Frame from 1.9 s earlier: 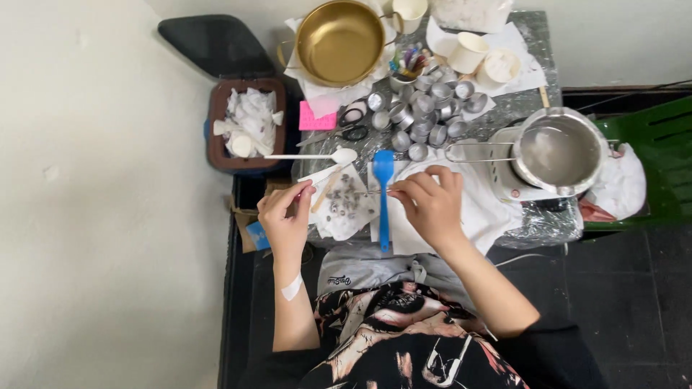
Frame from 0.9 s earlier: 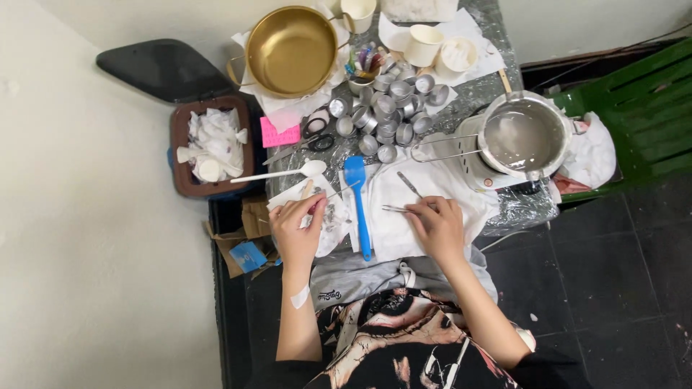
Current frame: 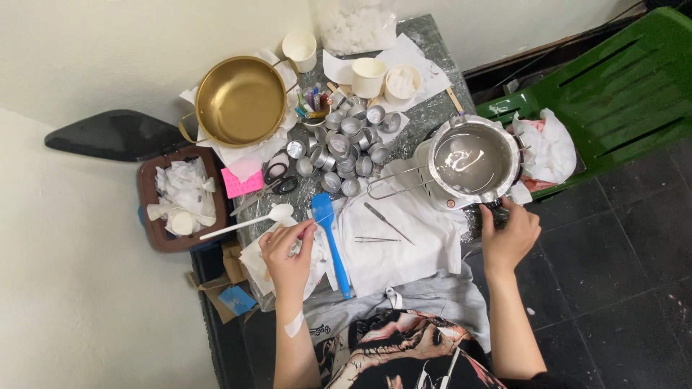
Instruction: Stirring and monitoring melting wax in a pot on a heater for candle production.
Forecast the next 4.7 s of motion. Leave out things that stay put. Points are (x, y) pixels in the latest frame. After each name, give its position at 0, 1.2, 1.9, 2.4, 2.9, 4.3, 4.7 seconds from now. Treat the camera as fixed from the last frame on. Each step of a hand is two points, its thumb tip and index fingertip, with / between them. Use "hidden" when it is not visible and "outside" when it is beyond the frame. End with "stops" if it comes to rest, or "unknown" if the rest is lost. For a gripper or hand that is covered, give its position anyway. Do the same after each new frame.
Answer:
metal tweezers: (377, 239) (432, 239) (457, 229) (519, 199) (477, 161) (476, 156) (472, 161)
thin metal rod: (322, 219) (382, 183) (469, 149) (461, 146) (461, 153) (450, 162) (443, 166)
left hand: (314, 227)/(312, 221) (372, 191)/(368, 177) (463, 159)/(464, 150) (451, 153)/(453, 142) (452, 160)/(452, 148) (438, 171)/(435, 162) (434, 174)/(430, 166)
right hand: (482, 207)/(503, 201) (438, 248)/(438, 238) (468, 240)/(468, 231) (521, 213)/(523, 203) (478, 168)/(482, 159) (485, 160)/(480, 153) (474, 166)/(471, 160)

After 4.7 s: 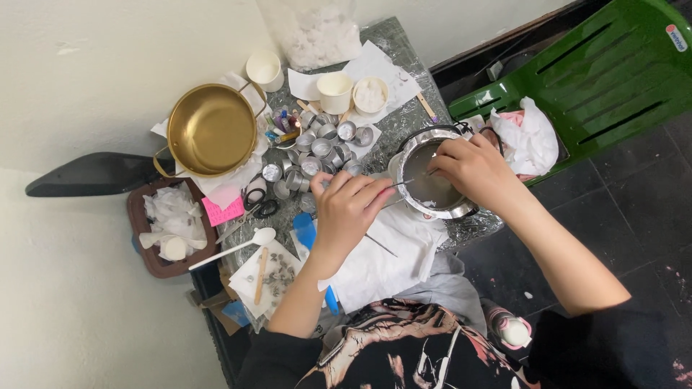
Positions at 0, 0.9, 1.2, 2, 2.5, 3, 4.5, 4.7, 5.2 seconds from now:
metal tweezers: (431, 173) (435, 169) (440, 166) (453, 158) (450, 159) (440, 159) (469, 185) (468, 184) (361, 224)
thin metal rod: (400, 184) (398, 187) (398, 187) (399, 190) (424, 170) (425, 170) (402, 194) (400, 197) (296, 231)
left hand: (392, 192)/(386, 184) (389, 195)/(383, 188) (392, 195)/(385, 188) (390, 198)/(384, 192) (416, 180)/(411, 172) (417, 178)/(412, 169) (383, 209)/(384, 203) (383, 212)/(382, 204) (288, 250)/(283, 245)
right hand: (437, 176)/(434, 170) (445, 171)/(439, 167) (456, 167)/(451, 161) (467, 160)/(465, 156) (461, 161)/(462, 152) (447, 158)/(446, 155) (482, 184)/(483, 179) (481, 183)/(483, 181) (377, 223)/(377, 220)

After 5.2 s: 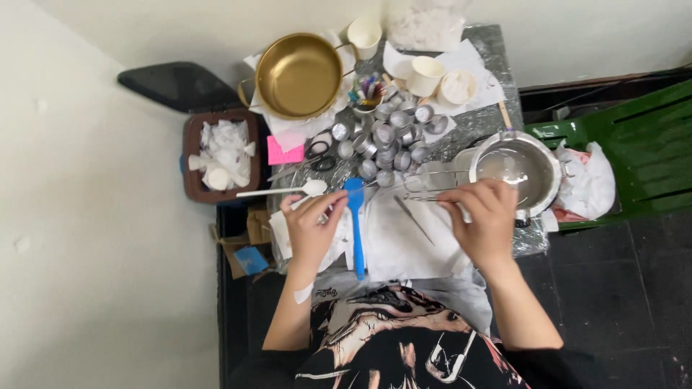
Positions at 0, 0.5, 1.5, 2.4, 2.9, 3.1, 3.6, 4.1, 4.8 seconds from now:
metal tweezers: (426, 198) (324, 215) (576, 226) (549, 170) (528, 190) (526, 188) (520, 192) (512, 197) (513, 194)
thin metal rod: (360, 187) (280, 220) (476, 175) (505, 175) (503, 181) (503, 181) (500, 181) stops
left hand: (347, 202)/(345, 196) (266, 232)/(263, 229) (455, 182)/(457, 175) (485, 178)/(494, 178) (485, 181)/(492, 179) (484, 181)/(493, 179) (481, 181)/(491, 176) (477, 181)/(487, 180) (474, 180)/(486, 178)
right hand: (441, 201)/(444, 197) (330, 216)/(331, 212) (590, 233)/(595, 235) (562, 176)/(562, 166) (539, 193)/(540, 186) (535, 194)/(535, 184) (530, 193)/(530, 187) (522, 204)/(520, 192) (522, 197)/(520, 189)

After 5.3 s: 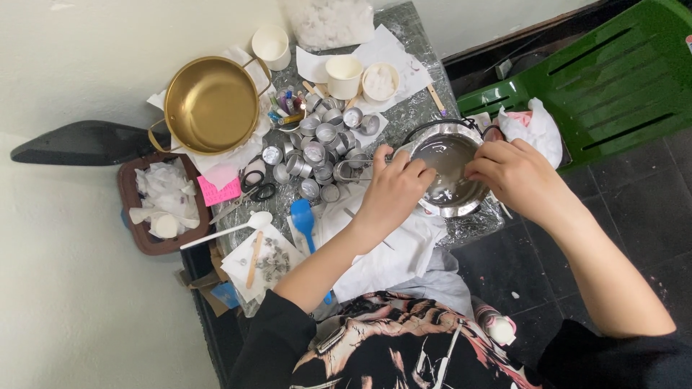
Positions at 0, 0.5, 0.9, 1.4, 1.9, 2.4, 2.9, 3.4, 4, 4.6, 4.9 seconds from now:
metal tweezers: (464, 179) (469, 179) (473, 177) (473, 176) (458, 180) (457, 182) (464, 172) (465, 170) (469, 172) (482, 159) (468, 170)
left hand: (417, 179)/(427, 174) (421, 182)/(432, 181) (420, 183)/(433, 180) (423, 183)/(435, 181) (423, 184)/(436, 180) (423, 184)/(435, 183) (413, 188)/(425, 179) (408, 195)/(420, 184) (417, 188)/(432, 178) (405, 184)/(414, 177) (403, 182)/(414, 176)
right hand: (477, 181)/(471, 173) (487, 181)/(478, 173) (495, 179)/(485, 171) (494, 184)/(485, 173) (471, 183)/(465, 174) (469, 183)/(463, 174) (478, 172)/(474, 166) (481, 170)/(477, 162) (484, 171)/(480, 166) (490, 158)/(494, 152) (479, 174)/(479, 163)

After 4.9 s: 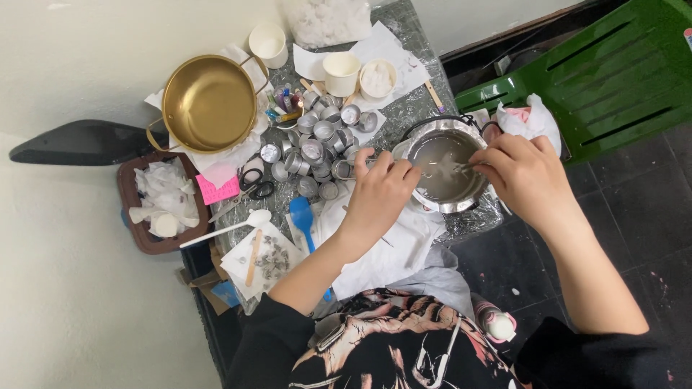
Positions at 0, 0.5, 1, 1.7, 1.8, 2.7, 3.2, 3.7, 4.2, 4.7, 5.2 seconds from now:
metal tweezers: (466, 166) (436, 175) (443, 172) (464, 162) (464, 162) (462, 155) (294, 231) (275, 231) (479, 180) (503, 173) (480, 164)
thin metal rod: (426, 174) (424, 175) (424, 174) (420, 173) (420, 172) (384, 182) (222, 233) (234, 244) (350, 197) (430, 172) (433, 159)
left hand: (401, 179)/(412, 173) (401, 178)/(409, 174) (398, 178)/(407, 170) (403, 175)/(401, 173) (403, 174)/(399, 172) (369, 191)/(367, 187) (214, 248)/(209, 245) (226, 260)/(222, 258) (334, 206)/(330, 204) (421, 175)/(424, 167) (408, 164)/(422, 156)
right hand: (477, 170)/(477, 160) (444, 179)/(443, 174) (457, 171)/(452, 165) (481, 160)/(479, 156) (480, 159)/(479, 154) (477, 151)/(482, 153) (304, 227)/(302, 225) (282, 233)/(279, 228) (492, 185)/(496, 181) (516, 177)/(521, 171) (490, 169)/(492, 159)

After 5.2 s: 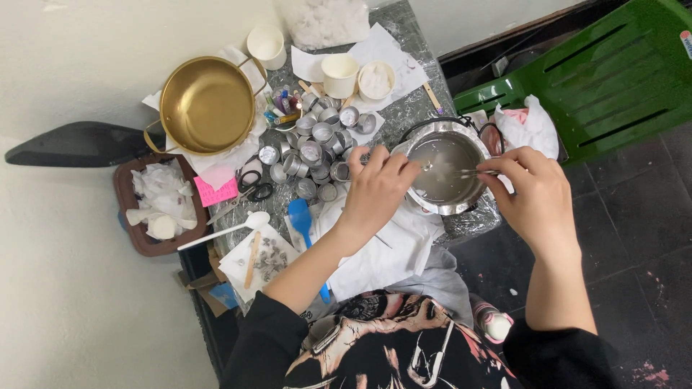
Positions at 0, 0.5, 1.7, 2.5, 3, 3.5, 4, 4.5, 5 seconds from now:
metal tweezers: (472, 172) (468, 172) (461, 177) (460, 180) (472, 177) (459, 177) (465, 163) stops
thin metal rod: (426, 166) (429, 171) (434, 181) (440, 182) (437, 182) (423, 172) stops
left hand: (402, 171)/(416, 163) (406, 174)/(420, 170) (425, 184)/(423, 182) (432, 188)/(427, 186) (429, 187)/(424, 183) (407, 180)/(404, 176) (400, 186)/(399, 179) stops
right hand: (482, 177)/(485, 167) (478, 177)/(480, 166) (472, 181)/(470, 174) (470, 177)/(468, 173) (482, 174)/(480, 169) (468, 177)/(469, 170) (477, 159)/(482, 157) (481, 156)/(487, 155) (471, 161)/(477, 156)

